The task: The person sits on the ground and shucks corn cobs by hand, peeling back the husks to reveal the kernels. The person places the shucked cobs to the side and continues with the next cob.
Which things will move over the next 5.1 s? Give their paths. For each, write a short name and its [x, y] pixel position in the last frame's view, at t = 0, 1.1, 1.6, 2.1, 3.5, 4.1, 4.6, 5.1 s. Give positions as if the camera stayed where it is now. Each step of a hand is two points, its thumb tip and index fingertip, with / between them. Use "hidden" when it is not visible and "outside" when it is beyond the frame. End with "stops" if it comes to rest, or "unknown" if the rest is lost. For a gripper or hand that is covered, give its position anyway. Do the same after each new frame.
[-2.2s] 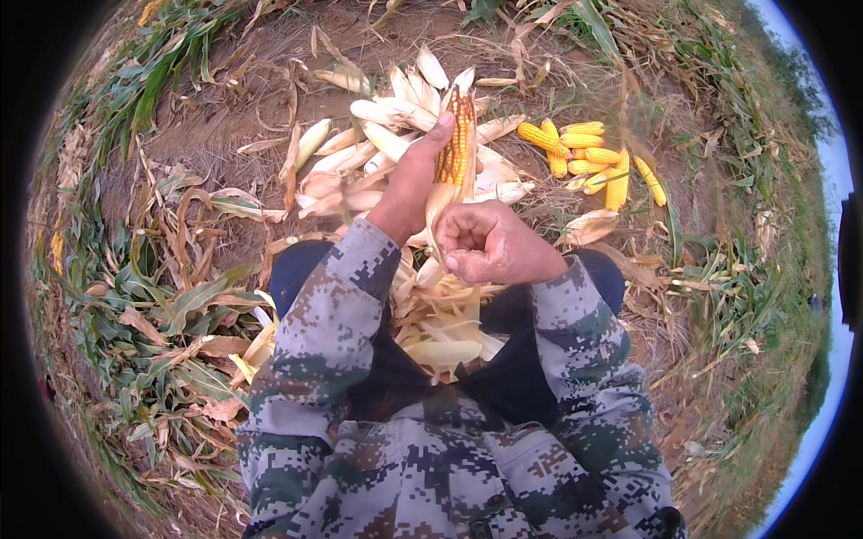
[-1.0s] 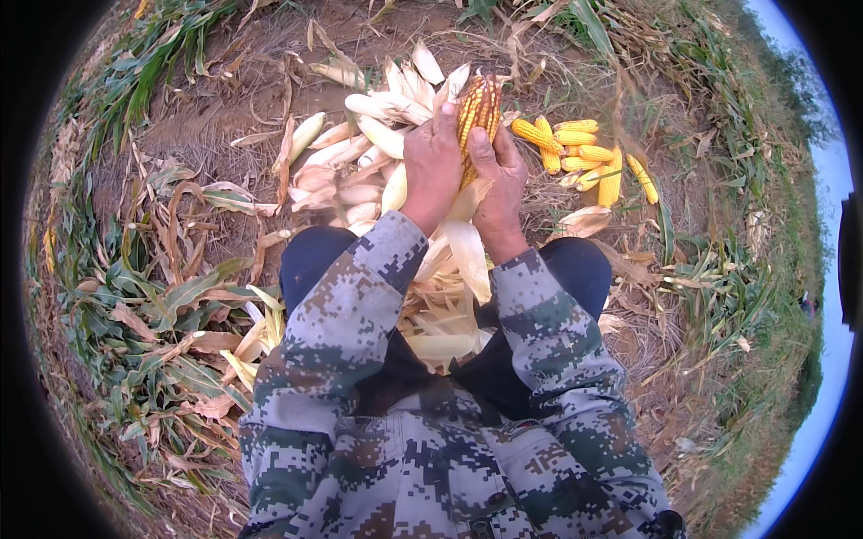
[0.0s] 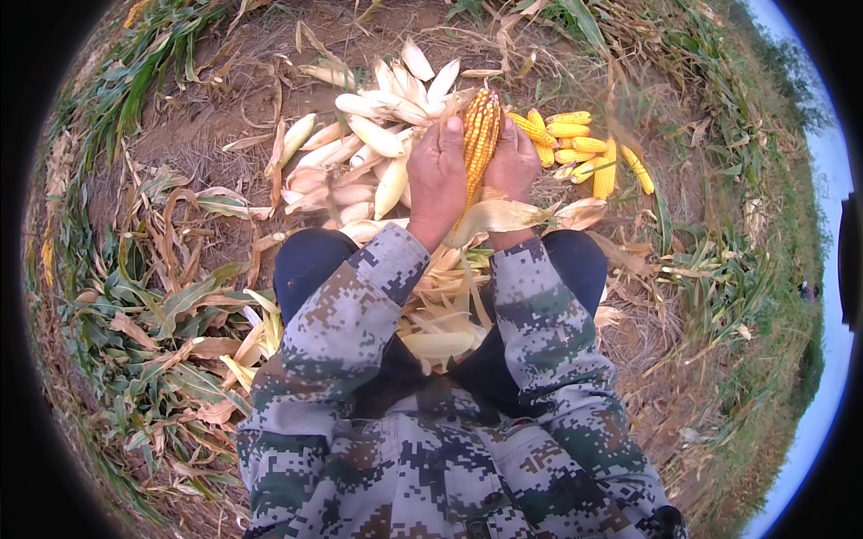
corn cob: [477, 144] [483, 160] [480, 161] [482, 166] [418, 137] [404, 137] [442, 140] [434, 146]
left hand: [454, 119]/[465, 121] [486, 143]/[483, 131] [488, 143]/[489, 127] [511, 176]/[479, 139] [424, 98]/[415, 101] [403, 86]/[404, 89] [425, 98]/[436, 118] [423, 92]/[427, 96]
right hand: [513, 115]/[485, 118] [512, 123]/[490, 116] [516, 121]/[496, 118] [519, 125]/[501, 127] [424, 186]/[441, 160] [436, 218]/[439, 196] [441, 170]/[437, 141] [441, 175]/[428, 149]

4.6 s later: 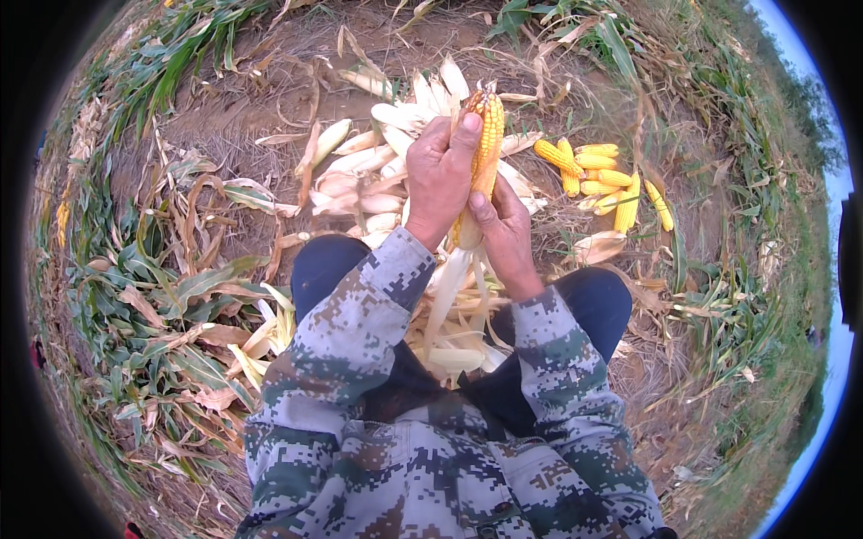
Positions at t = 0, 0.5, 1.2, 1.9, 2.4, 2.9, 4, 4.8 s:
corn cob: [480, 162] [472, 167] [484, 172] [511, 174] [430, 177] [446, 227] [430, 173] [426, 163]
bunch of pale corn husks: hidden hidden hidden [458, 294] [423, 294] [423, 341] [442, 304] [437, 335]
left hand: [468, 120]/[476, 140] [468, 114]/[470, 118] [491, 131]/[478, 139] [465, 127]/[460, 138] [413, 100]/[434, 126] [497, 162]/[475, 179] [414, 93]/[429, 113] [383, 89]/[413, 97]
right hand: [477, 192]/[473, 162] [475, 196]/[464, 169] [492, 186]/[474, 170] [536, 174]/[490, 174] [416, 261]/[419, 228] [415, 310]/[414, 299] [442, 281]/[448, 289] [431, 350]/[428, 314]

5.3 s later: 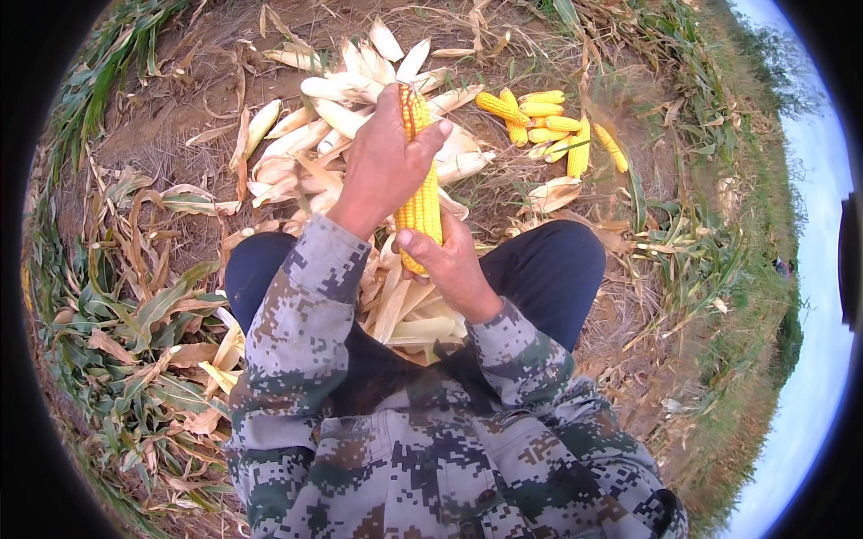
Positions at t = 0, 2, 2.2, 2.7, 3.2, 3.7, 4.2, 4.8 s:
corn cob: hidden hidden hidden [391, 128] [465, 73] [451, 83] [471, 83] [450, 85]
left hand: [436, 102]/[412, 100] [338, 120]/[326, 110] [339, 115]/[327, 104] [394, 148]/[370, 95] [449, 126]/[415, 89] [421, 114]/[409, 64] [473, 130]/[447, 88] [474, 83]/[460, 64]
right hand: [406, 229]/[403, 221] [379, 232]/[375, 222] [385, 225]/[382, 214] [431, 134]/[406, 106] [542, 70]/[548, 55] [547, 64]/[537, 62] [547, 75]/[540, 70] [531, 79]/[518, 65]

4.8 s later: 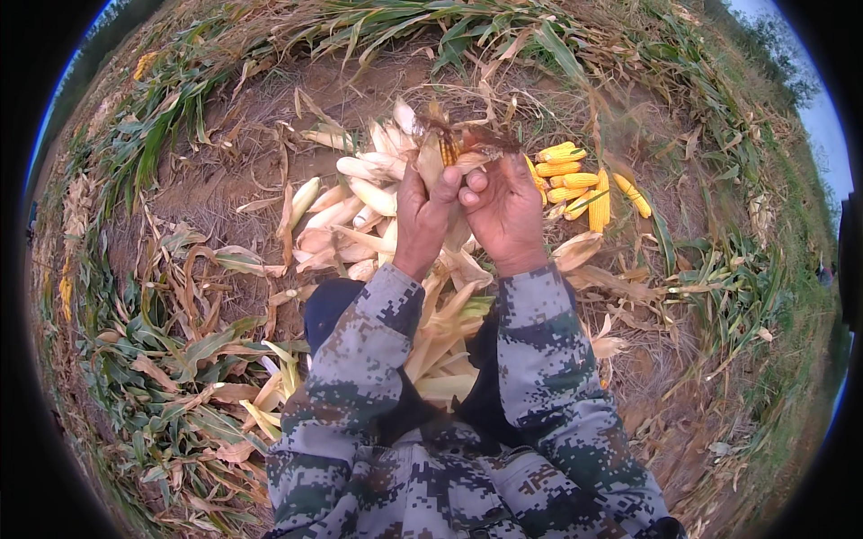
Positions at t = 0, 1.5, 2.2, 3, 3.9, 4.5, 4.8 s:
corn cob: [440, 168] [377, 174] [413, 200] [415, 203] [419, 206] [439, 198] [439, 200]
left hand: [453, 166]/[448, 147] [357, 120]/[361, 126] [387, 126]/[401, 137] [371, 143]/[390, 140] [354, 155]/[374, 158] [371, 158]/[395, 181] [388, 232]/[413, 259]
right hand: [509, 150]/[494, 140] [447, 390]/[445, 345] [402, 214]/[413, 184] [408, 218]/[412, 189] [431, 201]/[411, 189] [452, 177]/[427, 184] [436, 176]/[428, 188]

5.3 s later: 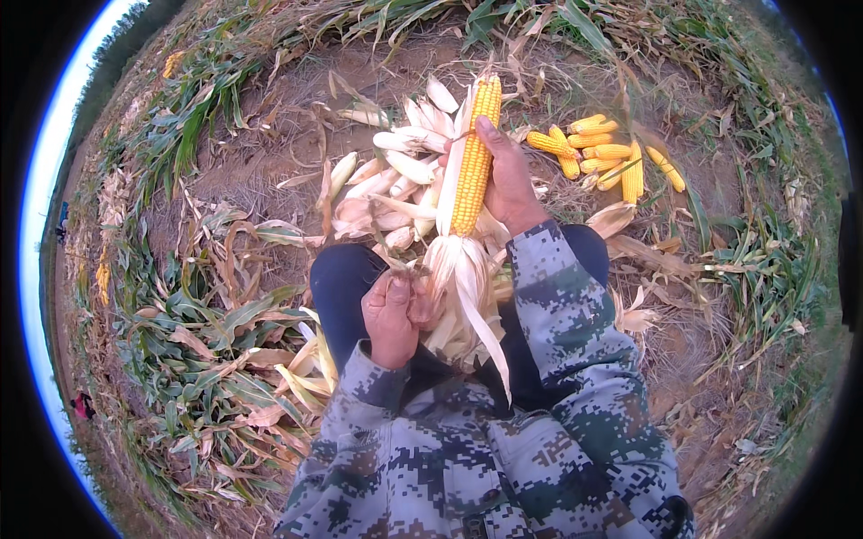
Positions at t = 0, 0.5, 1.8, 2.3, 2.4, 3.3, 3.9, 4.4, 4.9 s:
corn cob: [473, 155] [441, 191] [461, 168] [438, 215] [435, 224] [416, 249] [413, 247] [345, 231] [334, 237]
left hand: [404, 276]/[417, 281] [384, 186]/[368, 159] [385, 298]/[376, 273] [410, 189]/[403, 197] [401, 195]/[397, 201] [369, 208]/[380, 225] [332, 201]/[335, 194] [293, 206]/[315, 198] [366, 212]/[348, 205]
right hand: [488, 118]/[465, 132] [429, 175]/[409, 185] [481, 128]/[442, 145] [442, 160]/[396, 195] [434, 167]/[394, 203] [385, 259]/[370, 218] [382, 268]/[384, 202] [384, 293]/[372, 235] [379, 299]/[376, 269]

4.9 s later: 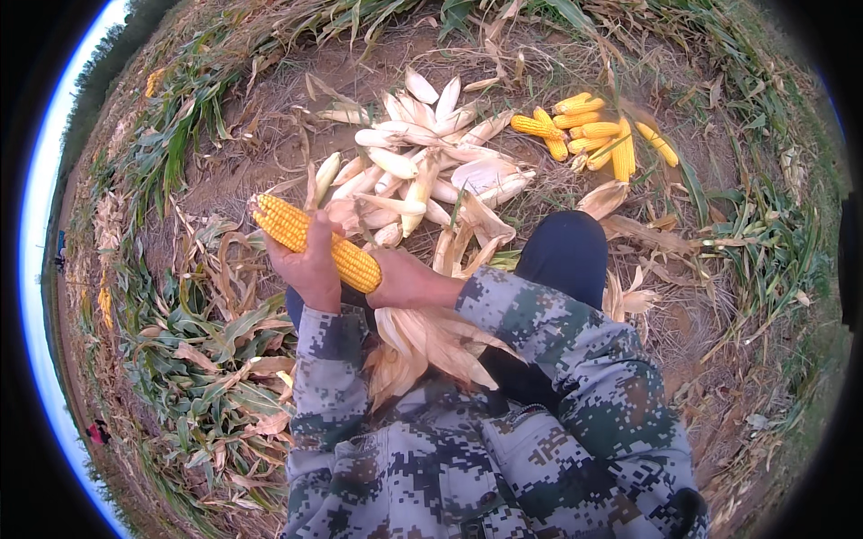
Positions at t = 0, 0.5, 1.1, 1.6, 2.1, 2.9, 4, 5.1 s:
corn cob: [317, 243] [311, 242] [495, 132] [613, 121] stops
corn cob in pale husk: [418, 194] [418, 194] [418, 194] [418, 194] [418, 194] [422, 187] [444, 180] [421, 198]
bunch of pale corn husks: [421, 340] [419, 287] [428, 270] [428, 270] [428, 270] [428, 270] hidden hidden
left hand: [340, 216]/[323, 211] [302, 209]/[293, 207] [363, 234]/[357, 227] [401, 266]/[392, 255] [431, 260]/[418, 249] [427, 215]/[408, 195] [464, 232]/[447, 184] [431, 240]/[434, 199]
right hand: [367, 300]/[362, 270] [373, 256]/[376, 242] [485, 132]/[475, 143] [515, 104]/[498, 107] [542, 85]/[525, 82] [549, 107]/[521, 103] [439, 113]/[425, 121] [442, 107]/[433, 120]

